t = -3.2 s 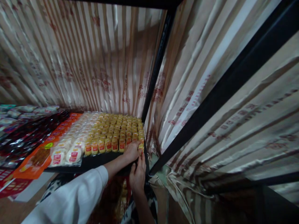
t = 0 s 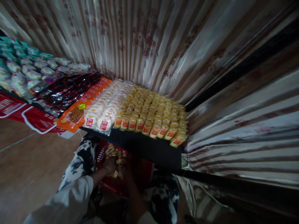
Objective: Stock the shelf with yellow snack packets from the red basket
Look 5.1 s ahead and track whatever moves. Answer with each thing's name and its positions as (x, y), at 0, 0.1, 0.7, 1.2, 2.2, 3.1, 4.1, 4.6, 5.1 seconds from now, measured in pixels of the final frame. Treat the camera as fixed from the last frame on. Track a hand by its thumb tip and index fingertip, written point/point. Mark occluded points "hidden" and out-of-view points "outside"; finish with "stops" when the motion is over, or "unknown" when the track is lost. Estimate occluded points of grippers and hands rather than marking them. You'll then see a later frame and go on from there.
yellow snack packet with red label: hidden hidden (129, 165) (156, 149) (171, 137) stops
left hand: (116, 166)/(118, 160) (118, 164)/(120, 161) (127, 172)/(128, 169) (155, 155)/(155, 148) (171, 140)/(171, 137) (158, 155)/(163, 153) unknown

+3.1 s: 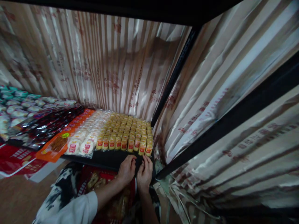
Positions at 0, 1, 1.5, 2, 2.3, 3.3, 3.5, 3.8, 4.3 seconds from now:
yellow snack packet with red label: hidden hidden hidden hidden (104, 185) (129, 159) (133, 152) (137, 147) (137, 147)
right hand: (143, 165)/(143, 156) (104, 180)/(108, 174) unknown

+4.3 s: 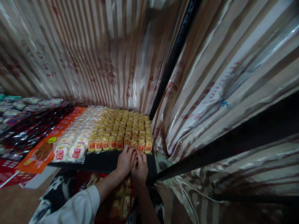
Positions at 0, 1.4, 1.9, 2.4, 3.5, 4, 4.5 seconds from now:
yellow snack packet with red label: hidden hidden hidden (105, 187) (125, 150) (127, 148) (127, 147)

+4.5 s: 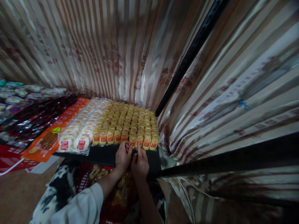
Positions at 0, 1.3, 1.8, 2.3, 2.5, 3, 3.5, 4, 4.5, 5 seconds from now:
yellow snack packet with red label: hidden hidden hidden hidden (118, 177) (116, 183) (120, 171) (137, 158) (154, 148) (154, 145)
right hand: (137, 155)/(138, 143) (123, 178)/(121, 173) unknown

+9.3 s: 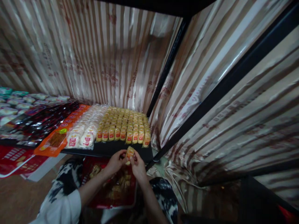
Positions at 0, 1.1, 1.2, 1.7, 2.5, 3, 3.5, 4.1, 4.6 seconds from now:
yellow snack packet with red label: (130, 154) (140, 140) stops
left hand: (127, 158)/(127, 152) (139, 142)/(139, 139) (139, 141)/(139, 139) (139, 143)/(139, 141) (139, 143)/(139, 145) (139, 143)/(139, 145) (140, 142)/(139, 145) (141, 142)/(140, 144) (139, 142)/(141, 147)
right hand: (131, 156)/(131, 149) (142, 148)/(141, 144) (143, 148)/(141, 144) (143, 148)/(143, 144) (145, 148)/(145, 143) (146, 146)/(149, 141) (146, 145)/(150, 141) (146, 146)/(148, 141) (146, 147)/(148, 139)

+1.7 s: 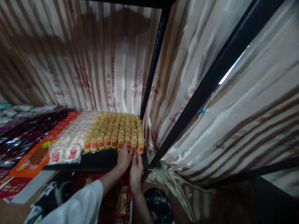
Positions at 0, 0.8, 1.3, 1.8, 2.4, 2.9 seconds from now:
left hand: (131, 150)/(131, 147) (132, 149)/(132, 151) (131, 149)/(132, 151) (132, 148)/(132, 152) (133, 148)/(133, 151) (132, 148)/(134, 154)
right hand: (135, 155)/(136, 150) (137, 155)/(138, 150) (138, 153)/(142, 147) (139, 152)/(143, 146) (139, 153)/(141, 146) (139, 154)/(141, 145)

